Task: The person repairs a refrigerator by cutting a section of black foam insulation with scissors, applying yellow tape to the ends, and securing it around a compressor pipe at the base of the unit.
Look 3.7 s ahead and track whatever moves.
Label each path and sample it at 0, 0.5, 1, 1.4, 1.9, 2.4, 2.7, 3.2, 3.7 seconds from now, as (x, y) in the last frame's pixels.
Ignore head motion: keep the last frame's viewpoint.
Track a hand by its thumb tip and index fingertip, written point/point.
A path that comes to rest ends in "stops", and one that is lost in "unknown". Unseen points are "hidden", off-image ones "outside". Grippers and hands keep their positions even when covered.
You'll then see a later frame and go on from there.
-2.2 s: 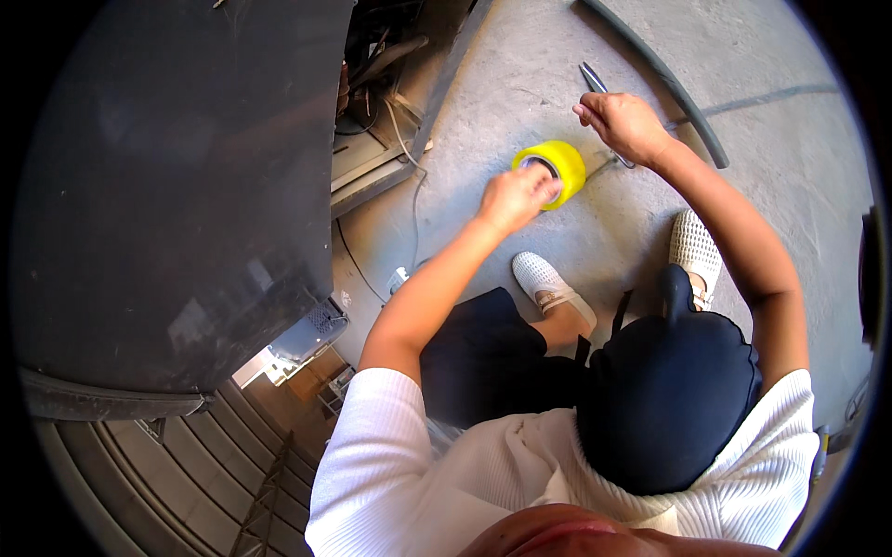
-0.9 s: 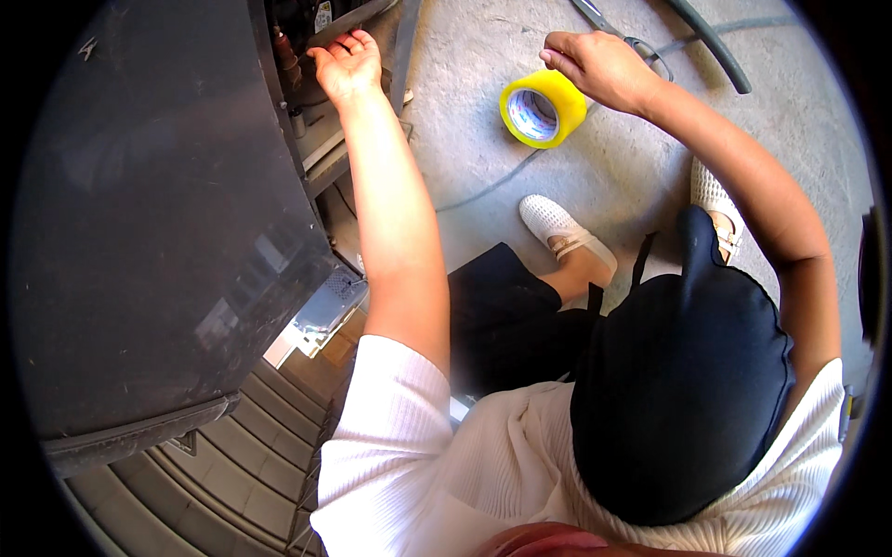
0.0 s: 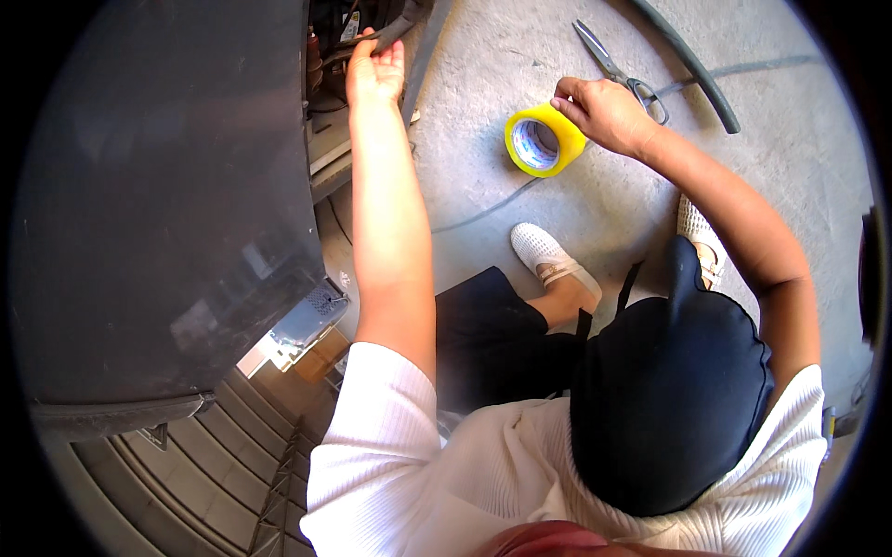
pipe with black foam insulation: (386, 32) (414, 32) (411, 32) (405, 27) (372, 22) (357, 21) (358, 20) (363, 20) (371, 23)
left hand: (372, 36)/(362, 32) (416, 28)/(408, 26) (449, 27)/(436, 29) (433, 20)/(426, 26) (344, 40)/(355, 38) (337, 49)/(345, 39) (339, 53)/(345, 44) (335, 58)/(342, 50) (342, 51)/(350, 42)
right hand: (557, 102)/(563, 100) (540, 77)/(547, 64) (462, 27)/(476, 10) (439, 2)/(437, 7) outside outside outside outside (402, 0)/(402, 5)

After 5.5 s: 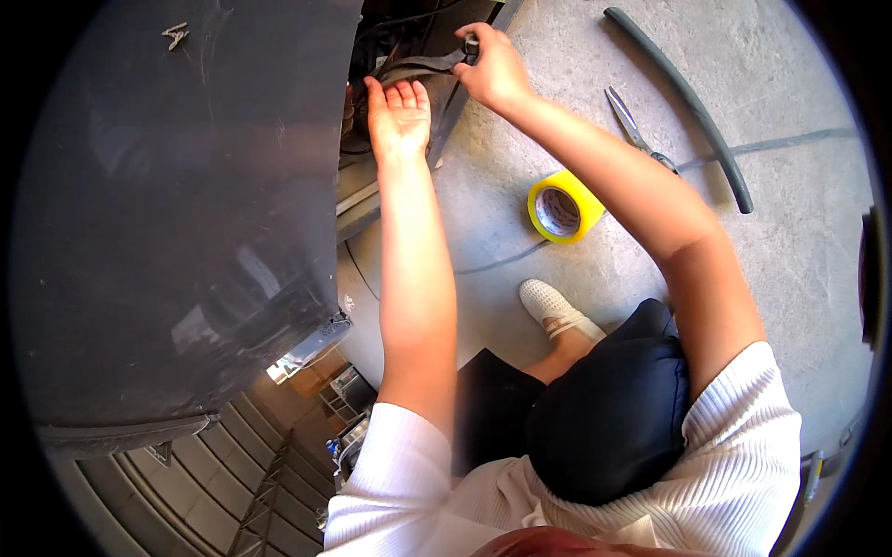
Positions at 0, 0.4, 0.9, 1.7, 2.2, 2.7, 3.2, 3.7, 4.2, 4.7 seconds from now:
pipe with black foam insulation: (418, 65) (407, 96) (416, 108) (415, 88) (405, 60) (397, 56) (390, 59) (395, 63) (404, 56) (402, 59)
left hand: (365, 77)/(381, 76) (402, 99)/(401, 94) (425, 101)/(418, 95) (419, 91)/(418, 82) (378, 80)/(389, 73) (383, 79)/(389, 71) (381, 86)/(391, 77) (386, 74)/(376, 53) stops
right hand: (457, 62)/(462, 33) (389, 42)/(383, 59) (385, 36)/(370, 56) (426, 83)/(436, 82) (444, 36)/(467, 27) (457, 61)/(466, 79) (408, 37)/(403, 47) (407, 44)/(402, 58) (416, 31)/(412, 48) (411, 38)/(413, 51)

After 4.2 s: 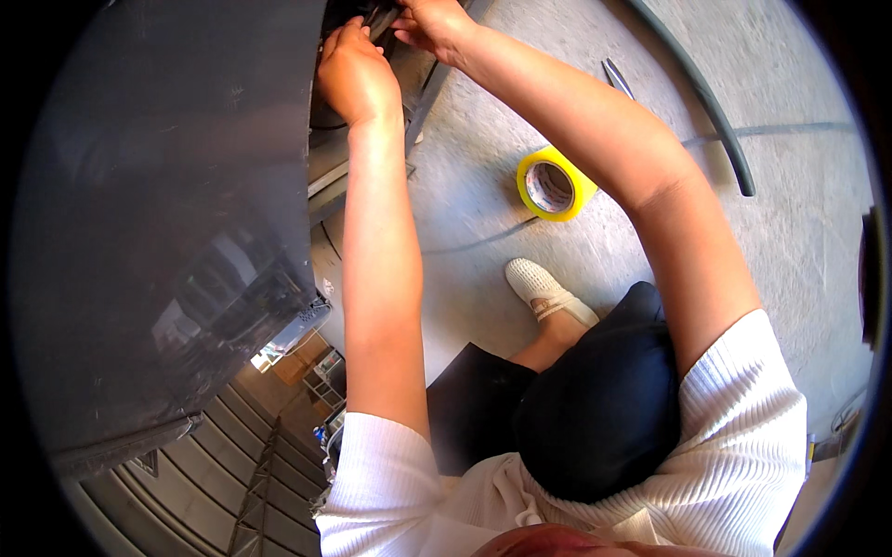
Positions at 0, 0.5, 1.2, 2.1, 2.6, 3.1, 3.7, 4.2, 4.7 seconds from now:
metal scissors: (619, 79) (619, 79) (619, 79) (619, 79) (619, 79) (637, 125) (645, 114) (560, 94) (419, 162)
pipe with black foam insulation: (382, 24) (380, 26) (375, 32) (398, 22) (402, 56) (410, 67) (370, 46) (387, 37) (382, 65)
left hand: (361, 33)/(361, 23) (356, 37)/(355, 24) (366, 40)/(355, 19) (386, 21)/(383, 16) (394, 44)/(406, 38) (409, 62)/(415, 57) (371, 51)/(369, 43) (340, 58)/(361, 41) (366, 64)/(365, 47)
right hand: outside/(390, 16) (390, 6)/(391, 20) (379, 19)/(382, 25) (403, 5)/(413, 10) (452, 45)/(466, 56) (653, 159)/(657, 149) (651, 142)/(665, 133) (547, 109)/(562, 106) (406, 156)/(450, 182)

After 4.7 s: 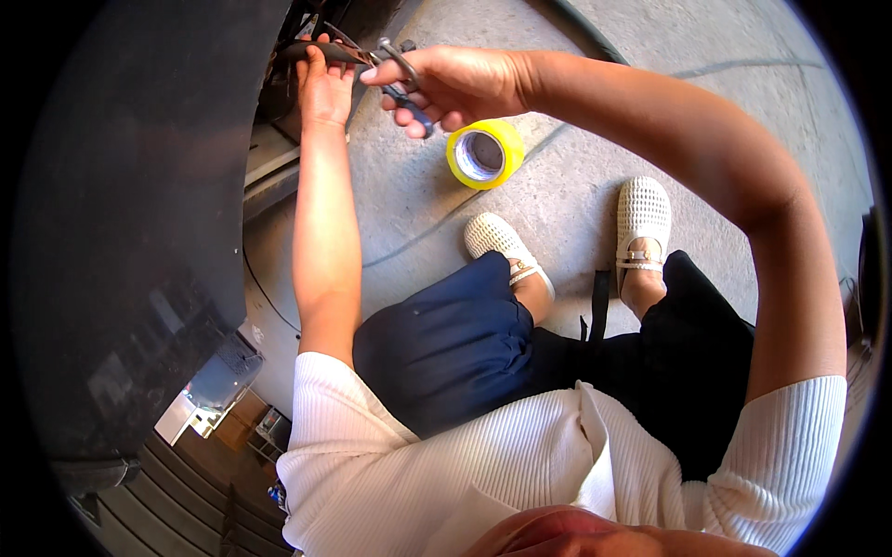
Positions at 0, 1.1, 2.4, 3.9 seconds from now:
metal scissors: (382, 70) (303, 86) (300, 95) (301, 88)
pipe with black foam insulation: (323, 52) (352, 38) (353, 40) (355, 48)
left hand: (311, 47)/(310, 37) (298, 79)/(335, 34) (286, 94)/(339, 36) (285, 84)/(331, 46)
right hand: (364, 79)/(399, 113) (288, 67)/(295, 98) (287, 58)/(283, 117) (290, 57)/(318, 54)

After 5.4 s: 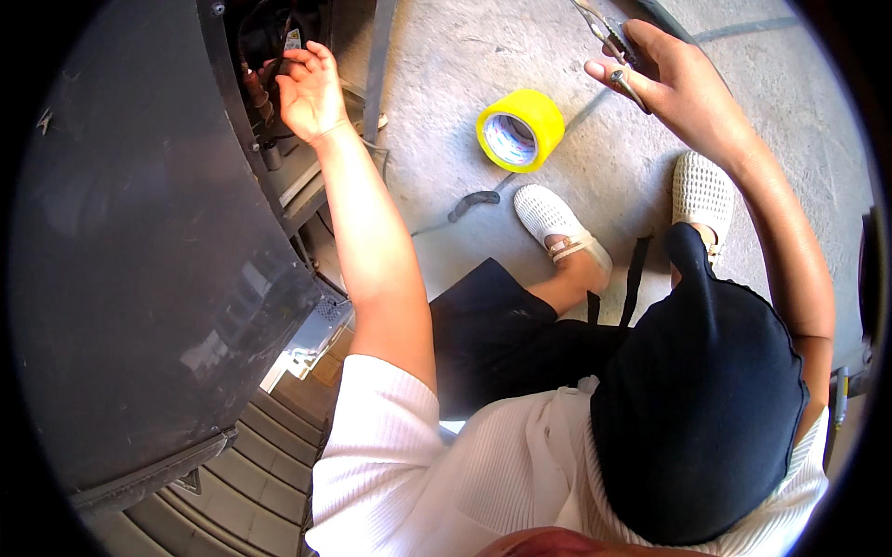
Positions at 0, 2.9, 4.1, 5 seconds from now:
metal scissors: (612, 46) (726, 25) outside outside
left hand: (274, 74)/(268, 65) (279, 81)/(291, 75) (488, 137)/(483, 119) (413, 116)/(443, 86)
right hand: (590, 73)/(633, 69) (722, 10)/(730, 7) (600, 164)/(579, 147) (546, 162)/(535, 135)

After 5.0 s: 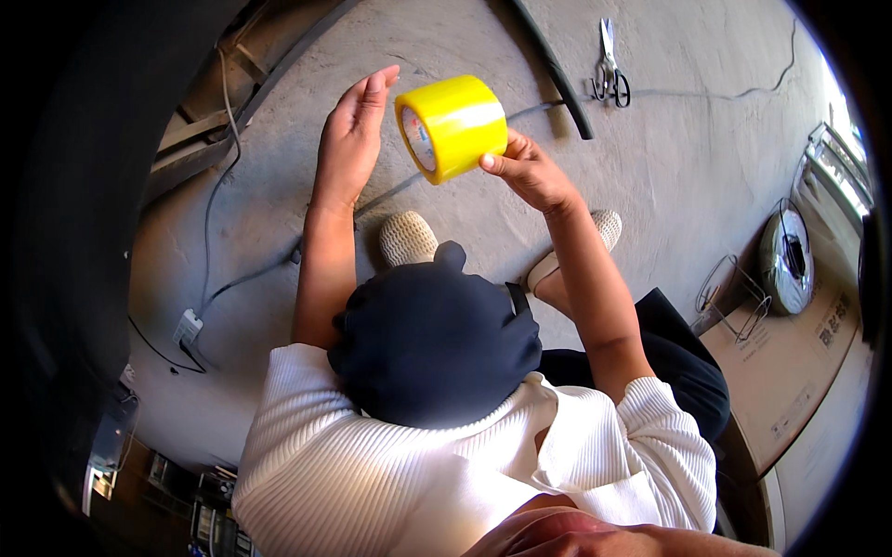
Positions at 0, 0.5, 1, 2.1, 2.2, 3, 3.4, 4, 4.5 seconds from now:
yellow tape roll: (450, 128) (469, 127) (470, 121) (462, 132) (462, 133) (463, 137) (462, 141) (472, 141) (472, 149)
left hand: (377, 80)/(396, 72) (463, 151)/(470, 107) (470, 137)/(464, 90) (472, 124)/(471, 105) (473, 124)/(468, 108) (466, 130)/(460, 118) (460, 132)/(456, 117) (455, 118)/(453, 111) (453, 121)/(460, 97)
right hand: (480, 161)/(462, 140) (480, 155)/(467, 135) (478, 162)/(472, 135) (464, 187)/(465, 158) (465, 189)/(464, 160) (473, 187)/(469, 163) (477, 190)/(473, 166) (478, 185)/(479, 160) (484, 179)/(487, 151)

